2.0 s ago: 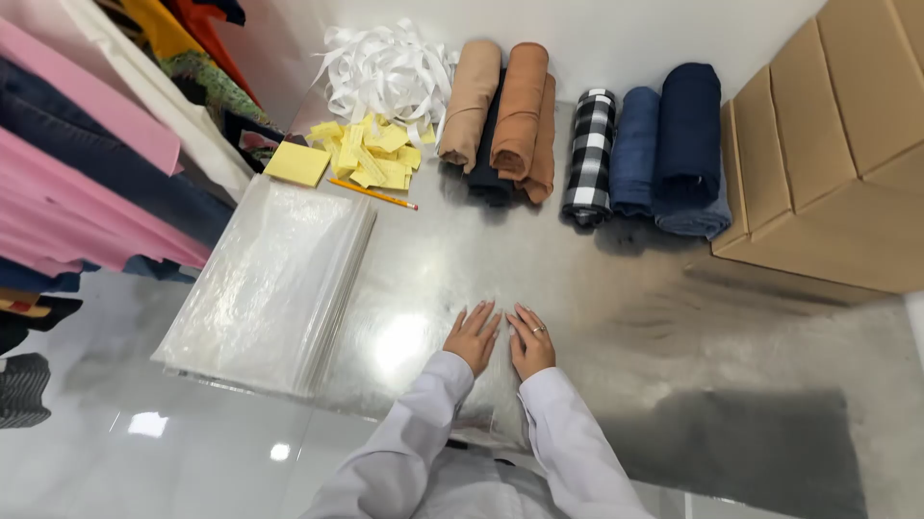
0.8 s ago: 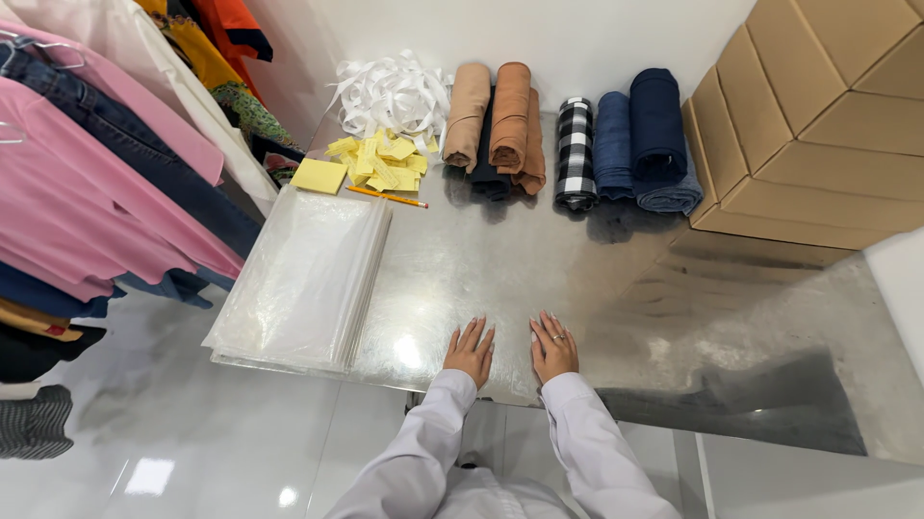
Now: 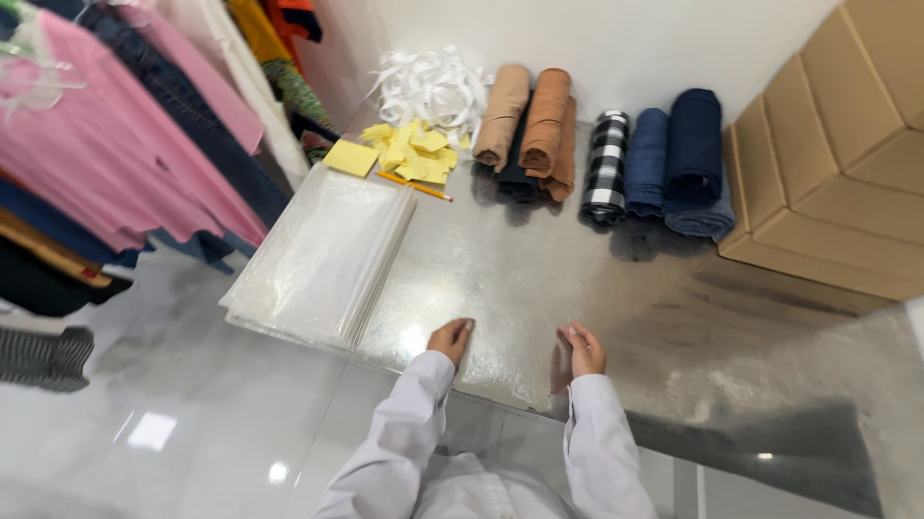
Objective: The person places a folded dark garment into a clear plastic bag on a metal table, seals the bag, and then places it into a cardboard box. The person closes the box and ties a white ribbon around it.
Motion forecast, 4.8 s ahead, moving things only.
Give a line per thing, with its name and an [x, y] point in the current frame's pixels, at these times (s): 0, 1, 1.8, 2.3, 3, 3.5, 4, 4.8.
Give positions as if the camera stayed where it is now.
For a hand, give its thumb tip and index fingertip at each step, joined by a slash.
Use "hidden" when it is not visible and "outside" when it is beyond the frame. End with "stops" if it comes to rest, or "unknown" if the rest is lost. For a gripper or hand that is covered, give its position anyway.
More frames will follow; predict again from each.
clear plastic bag: [322, 252] [322, 252] [324, 239] [338, 242] [465, 230] [506, 307] [509, 293] [511, 300]
left hand: [474, 325]/[474, 320] [346, 278]/[327, 262] [356, 273]/[334, 271] [351, 279]/[345, 286] [424, 249]/[430, 219] [439, 311]/[444, 287] [561, 342]/[540, 320] [551, 341]/[545, 340]
right hand: [571, 330]/[571, 321] [408, 271]/[402, 258] [379, 269]/[372, 249] [377, 267]/[372, 249] [497, 258]/[480, 252] [557, 315]/[569, 301] [572, 307]/[569, 300] [573, 341]/[578, 324]

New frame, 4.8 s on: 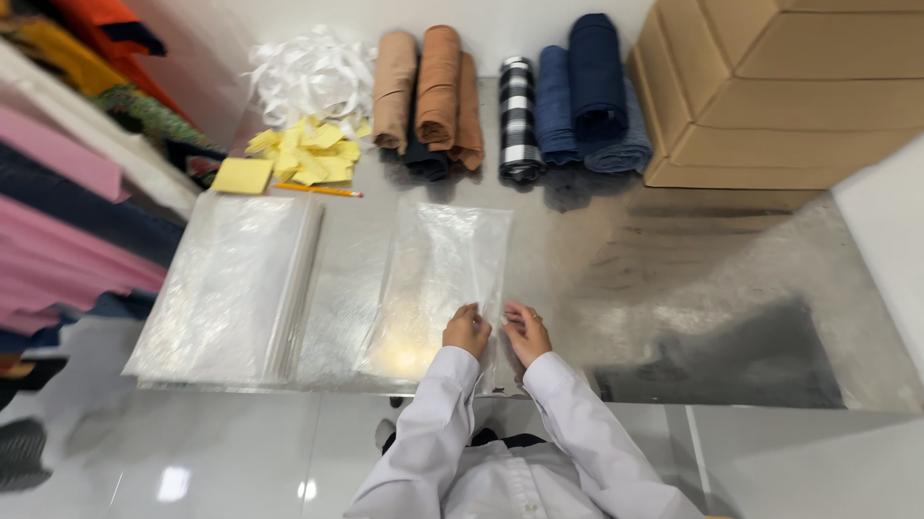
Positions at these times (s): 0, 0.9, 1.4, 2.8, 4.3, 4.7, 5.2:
clear plastic bag: [442, 291] [428, 301] [424, 291] [395, 312] [404, 327] [397, 334] [368, 323]
left hand: [486, 325]/[481, 325] [277, 308]/[260, 291] [411, 305]/[394, 282] [405, 228]/[401, 224] [351, 260]/[351, 265] [314, 254]/[322, 262] [278, 231]/[284, 239]
right hand: [503, 321]/[507, 302] [482, 312]/[471, 293] [505, 260]/[511, 251] [405, 238]/[408, 238] [357, 273]/[367, 263] [354, 273]/[363, 268] [393, 281]/[407, 275]

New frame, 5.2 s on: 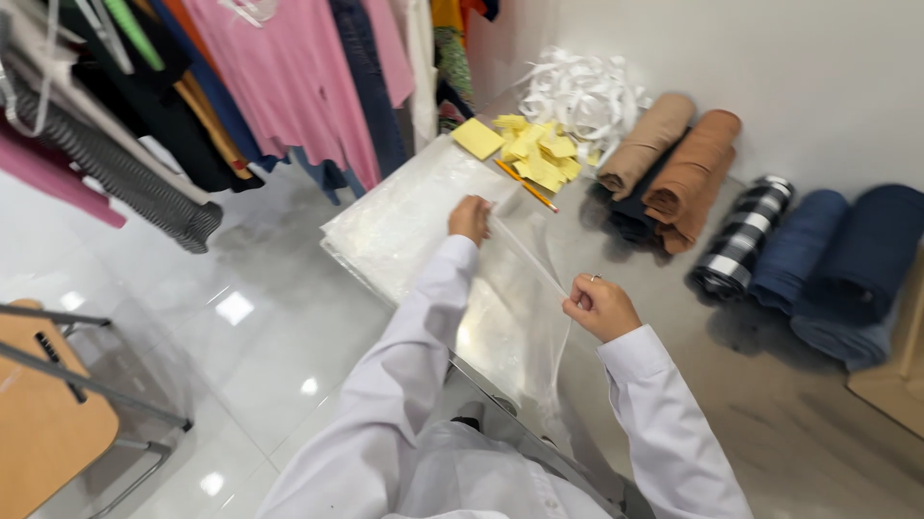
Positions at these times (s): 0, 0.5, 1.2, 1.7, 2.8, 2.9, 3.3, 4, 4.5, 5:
clear plastic bag: [505, 317] [519, 317] [505, 286] [529, 301] [517, 306] [516, 307] [528, 308] [526, 306] [523, 304] [544, 301]
left hand: [491, 200]/[490, 209] [469, 204]/[469, 210] [594, 355]/[573, 349] [586, 378]/[582, 373] [608, 376]/[590, 379] [606, 375]/[588, 379] [607, 391]/[591, 383] [596, 389]/[584, 388] [611, 349]/[603, 341] [629, 304]/[620, 290]
right hand: [563, 303]/[579, 307] [611, 378]/[624, 389] [582, 405]/[582, 413] [645, 376]/[638, 369] [604, 401]/[603, 402] [605, 401]/[607, 401] [611, 406]/[619, 388] [605, 380]/[621, 357] [617, 366]/[627, 343] [693, 317]/[701, 314]

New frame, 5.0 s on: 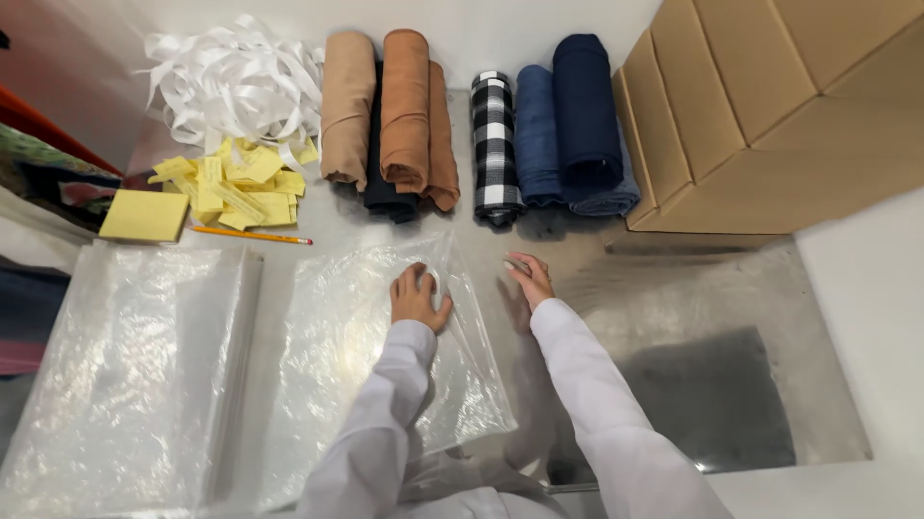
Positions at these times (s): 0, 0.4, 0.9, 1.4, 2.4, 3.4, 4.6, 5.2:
clear plastic bag: [368, 360] [373, 339] [377, 332] [374, 337] [378, 374] [366, 400] [389, 370] [419, 420]
rolled dark navy garment: [586, 112] [586, 112] [586, 112] [583, 122] [554, 289] [539, 330] [571, 370] [549, 383]
left hand: [449, 297]/[432, 289] [440, 276]/[427, 265] [436, 259]/[425, 267] [442, 261]/[430, 268] [483, 311]/[461, 307] [498, 367]/[488, 371] [489, 311]/[490, 322] [588, 400]/[567, 406]
right hand: [507, 264]/[512, 253] [524, 276]/[531, 264] [597, 125]/[591, 126] [573, 132]/[606, 133] [561, 292]/[582, 281] [554, 348]/[553, 332] [602, 391]/[590, 379] [570, 411]/[552, 377]

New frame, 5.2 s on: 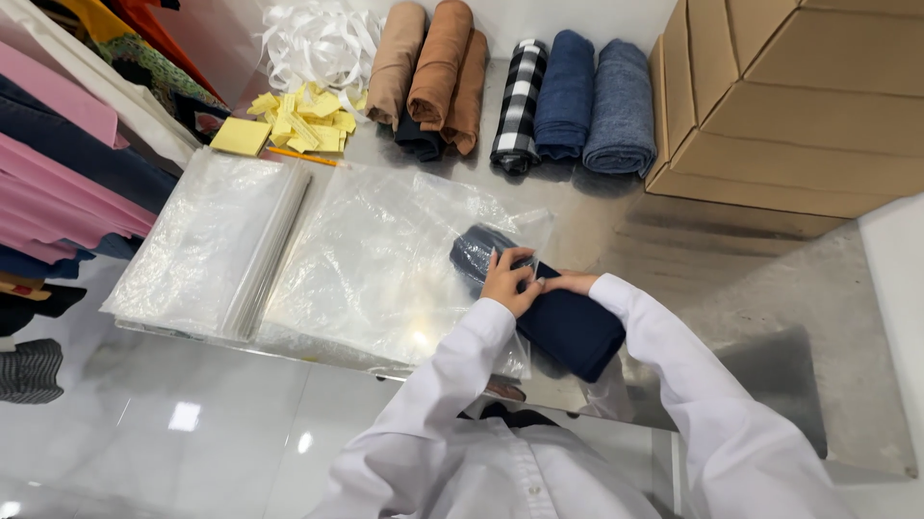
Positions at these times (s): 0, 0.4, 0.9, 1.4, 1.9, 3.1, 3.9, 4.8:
clear plastic bag: [397, 267] [391, 269] [413, 264] [419, 261] [410, 272] [469, 309] [480, 286] [472, 265]
rolled dark navy garment: [537, 300] [530, 317] [491, 311] [450, 289] [435, 261] [474, 256] [485, 232] [457, 180]
left hand: [546, 283]/[527, 287] [512, 291]/[494, 293] [513, 335]/[496, 342] [518, 348]/[503, 350] [515, 344]/[497, 358] [416, 311]/[404, 326] [419, 325]/[409, 343] [417, 291]/[409, 305]
right hand: [526, 287]/[529, 277] [517, 293]/[522, 302] [490, 293]/[490, 301] [515, 312]/[505, 316] [460, 237]/[449, 243] [479, 233]/[455, 242] [493, 227]/[465, 228] [447, 169]/[441, 185]

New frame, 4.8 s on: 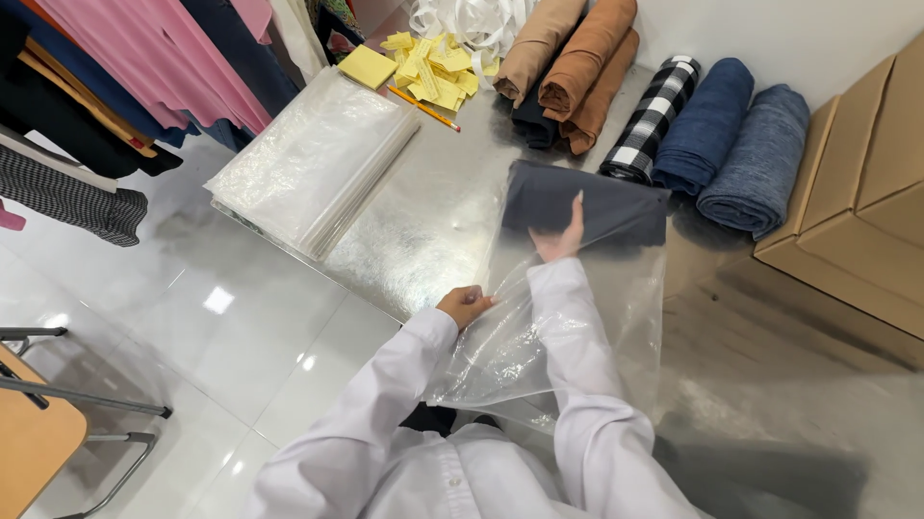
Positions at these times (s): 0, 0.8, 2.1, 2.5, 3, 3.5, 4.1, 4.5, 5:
clear plastic bag: [563, 296] [567, 302] [562, 310] [558, 298] [559, 283] [575, 235] [563, 245] [553, 268] [555, 280]
rolled dark navy garment: [585, 206] [578, 210] [579, 226] [575, 221] [576, 225] [580, 232] [574, 228] [567, 252] [564, 274]
left hand: [498, 301]/[484, 310] [473, 294]/[469, 313] [464, 281]/[470, 296] [474, 244]/[472, 250] [484, 225]/[481, 228] [492, 159]/[494, 161] [474, 227]/[474, 228] [491, 255]/[464, 256] [482, 303]/[472, 283]
right hand: [581, 194]/[561, 203] [645, 476]/[624, 465] [661, 338]/[647, 343] [655, 301]/[657, 299] [669, 279]/[672, 281] [720, 216]/[714, 226] [670, 300]/[673, 298] [635, 302]/[644, 309] [625, 314]/[640, 292]

